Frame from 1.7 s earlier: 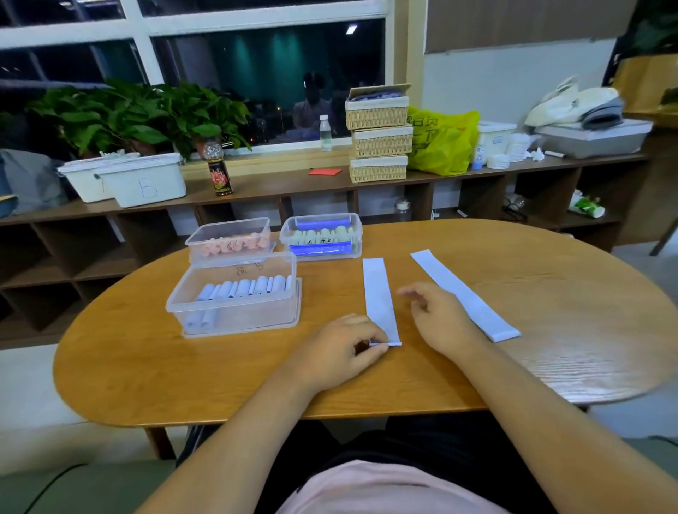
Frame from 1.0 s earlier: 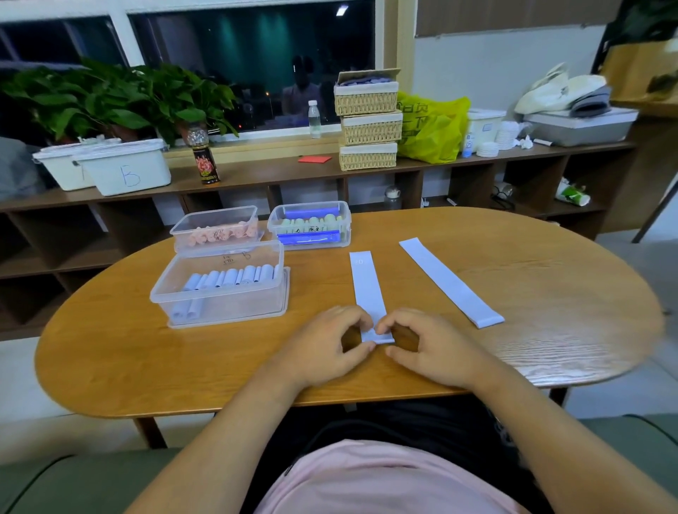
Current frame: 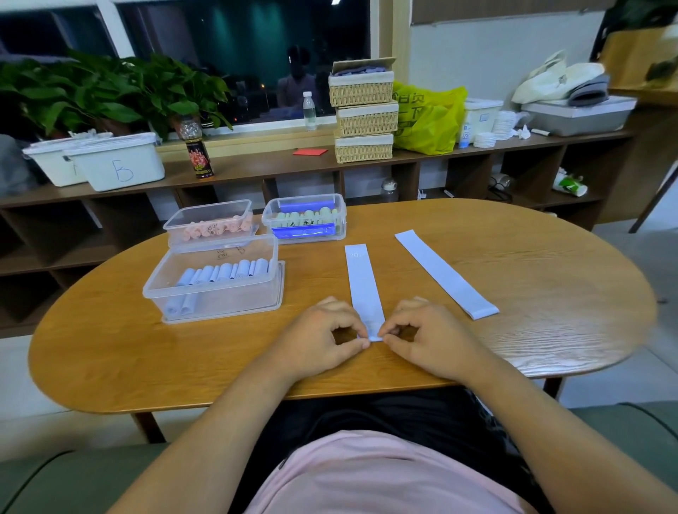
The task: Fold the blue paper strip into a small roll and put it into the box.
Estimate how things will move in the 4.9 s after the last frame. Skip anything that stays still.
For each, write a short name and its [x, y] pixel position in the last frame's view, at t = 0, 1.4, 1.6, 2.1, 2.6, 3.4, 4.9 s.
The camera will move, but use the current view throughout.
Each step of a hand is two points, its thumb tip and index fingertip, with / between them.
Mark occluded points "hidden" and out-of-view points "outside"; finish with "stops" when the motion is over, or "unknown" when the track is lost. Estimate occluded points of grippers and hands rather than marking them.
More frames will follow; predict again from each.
light blue paper strip: [363, 290] [363, 283] [362, 279] [362, 275] [367, 292] [373, 293] [370, 287]
left hand: [368, 343]/[367, 337] [360, 324]/[366, 306] [360, 322]/[364, 299] [342, 304]/[346, 277] [325, 311]/[348, 295] [342, 323]/[369, 305] [346, 309]/[368, 296]
right hand: [385, 339]/[380, 337] [385, 318]/[367, 301] [393, 320]/[373, 305] [376, 302]/[365, 288] [375, 320]/[372, 316] [385, 321]/[378, 312] [385, 303]/[376, 298]

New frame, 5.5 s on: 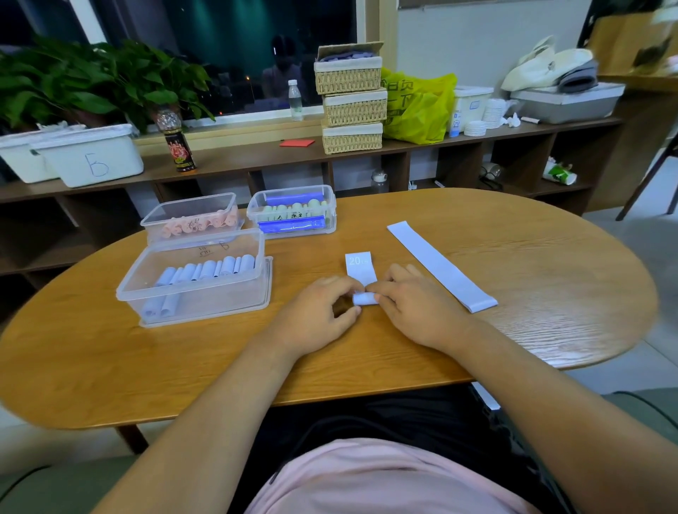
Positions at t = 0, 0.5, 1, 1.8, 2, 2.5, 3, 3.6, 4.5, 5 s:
light blue paper strip: [362, 282] [362, 274] [362, 277] [367, 293] [367, 290] [362, 277] [342, 274] [343, 285] [344, 280] [348, 273]
left hand: [358, 307]/[363, 290] [355, 302]/[351, 264] [344, 300]/[349, 274] [341, 310]/[364, 294] [339, 305]/[358, 276] [337, 297]/[348, 268] [359, 293]/[342, 254] [355, 298]/[344, 272] [359, 298]/[339, 271] [348, 292]/[342, 258]
right hand: [377, 294]/[365, 289] [393, 293]/[370, 283] [369, 289]/[365, 282] [388, 304]/[376, 298] [384, 305]/[371, 290] [358, 280]/[361, 271] [351, 268]/[333, 272] [345, 270]/[339, 275] [348, 276]/[343, 273] [339, 277]/[344, 266]

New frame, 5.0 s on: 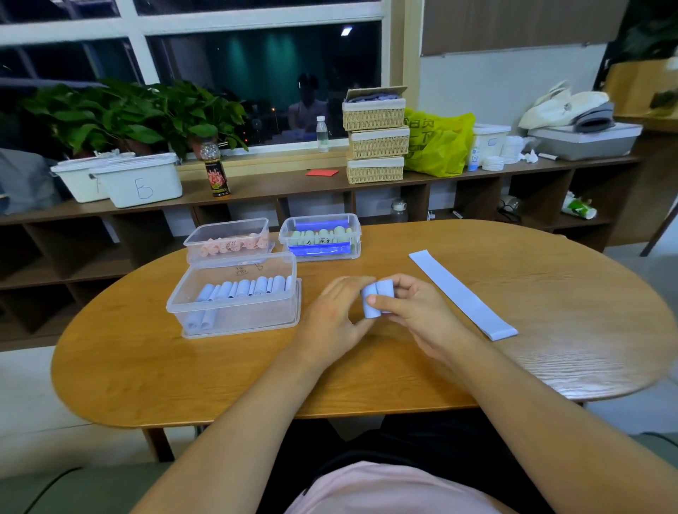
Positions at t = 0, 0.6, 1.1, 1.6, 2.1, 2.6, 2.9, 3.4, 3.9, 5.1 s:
light blue paper strip: [375, 297] [294, 264] [212, 258] [223, 314] stops
light blue paper strip: [462, 295] [462, 295] [462, 295] [462, 295] [462, 295] [462, 295] [462, 295] [462, 295] [459, 295] [399, 280]
left hand: [374, 315]/[370, 282] [301, 282]/[286, 247] [157, 307]/[169, 286] [173, 300]/[189, 294] [175, 300]/[189, 296] [177, 304]/[187, 299] [223, 303]/[231, 297] [365, 315]/[368, 316] [361, 312]/[360, 291] [383, 315]/[375, 314]
right hand: [367, 300]/[371, 290] [290, 270]/[291, 259] [215, 260]/[222, 252] [223, 309]/[235, 299] [218, 315]/[226, 308] [222, 293]/[239, 281] [285, 270]/[288, 279] [448, 309]/[448, 296] [495, 341]/[483, 327] [426, 206]/[412, 198]

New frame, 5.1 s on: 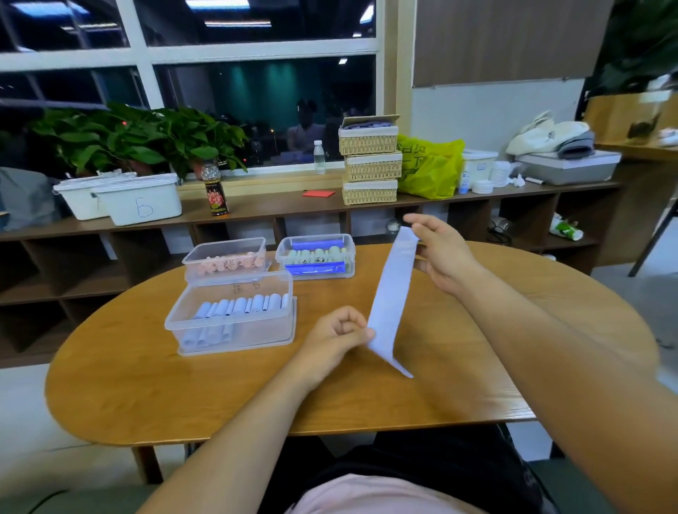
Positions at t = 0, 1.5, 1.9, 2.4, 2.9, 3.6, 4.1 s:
light blue paper strip: [391, 299] [383, 326] [376, 329] [374, 323] [375, 327] [374, 323] [373, 318]
left hand: [375, 333]/[367, 332] [357, 323]/[357, 310] [358, 346]/[362, 336] [372, 367]/[379, 359] [376, 376]/[380, 367] [378, 369]/[374, 339] [370, 362]/[377, 348]
right hand: [415, 229]/[403, 222] [406, 330]/[399, 322] [394, 380]/[387, 358] [388, 358]/[387, 358] [393, 376]/[390, 374] [397, 365]/[381, 361] [392, 353]/[377, 346]

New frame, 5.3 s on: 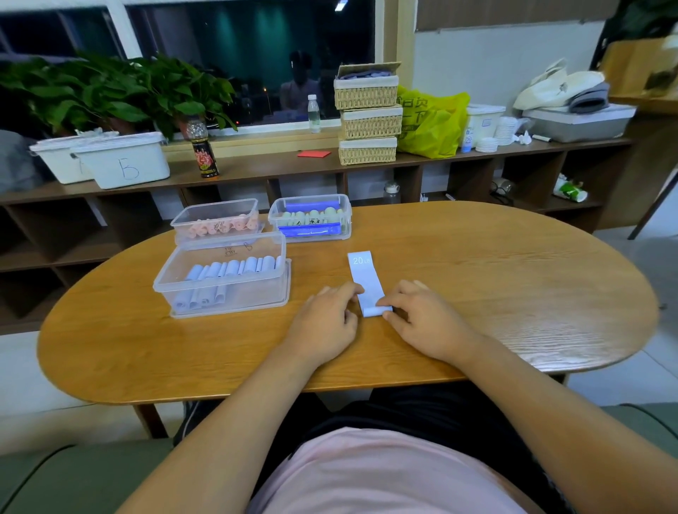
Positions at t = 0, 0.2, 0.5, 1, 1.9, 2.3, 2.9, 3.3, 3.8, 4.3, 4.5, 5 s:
light blue paper strip: [368, 285] [368, 285] [367, 283] [365, 278] [364, 282] [360, 276] [357, 269] [357, 265] [360, 262] [359, 278] stops
left hand: [348, 308]/[361, 286] [349, 308]/[364, 289] [355, 316]/[374, 304] [354, 308]/[358, 279] [352, 309]/[364, 290] [347, 304]/[342, 266] [346, 288]/[348, 259] [342, 288]/[337, 257] [369, 292]/[346, 242] [368, 291]/[354, 260] [363, 293]/[354, 263] [365, 293]/[350, 268]
right hand: [384, 312]/[377, 305] [385, 310]/[375, 302] [386, 309]/[373, 290] [397, 301]/[374, 286] [383, 302]/[378, 287] [377, 296]/[366, 277] [371, 283]/[359, 266] [358, 267]/[359, 259] [366, 259]/[354, 258] [364, 264]/[355, 268] [349, 279]/[352, 278] [352, 281]/[354, 273]

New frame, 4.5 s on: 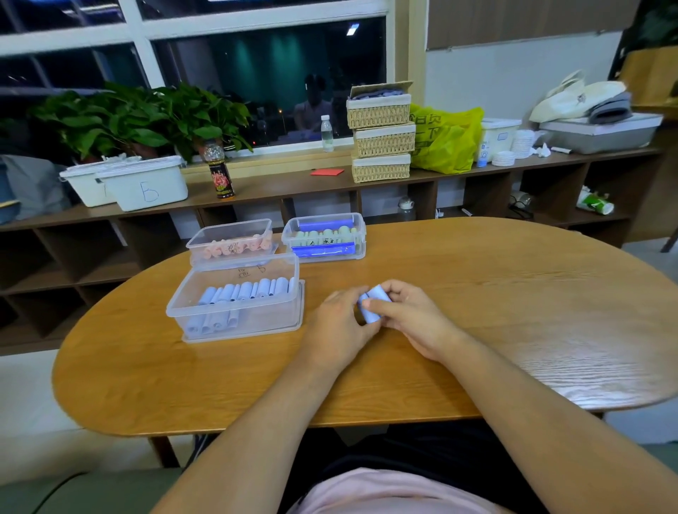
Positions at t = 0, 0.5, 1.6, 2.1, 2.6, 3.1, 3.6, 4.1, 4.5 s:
light blue paper strip: [220, 320] [220, 320] [220, 320] [220, 320] [220, 320] [220, 320] [247, 301] [353, 304] [357, 308]
light blue paper strip: [373, 303] [374, 302] [291, 257] hidden hidden hidden hidden hidden hidden
clear plastic box of blue paper rolls: [237, 298] [237, 298] [237, 298] [237, 298] [237, 298] [236, 303] [261, 280] [374, 281] [374, 287]
left hand: [379, 318]/[369, 285] [381, 318]/[365, 290] [224, 276]/[223, 251] [183, 289]/[194, 280] [184, 290]/[198, 284] [181, 291]/[197, 281] [202, 270]/[204, 255] [323, 269]/[337, 264] [197, 314]/[190, 324]
right hand: [364, 303]/[367, 301] [368, 305]/[369, 296] [292, 258]/[303, 245] [249, 296]/[256, 287] [242, 299]/[250, 289] [259, 274]/[264, 275] [316, 247]/[308, 253] [424, 251]/[417, 261] [369, 240]/[354, 225]

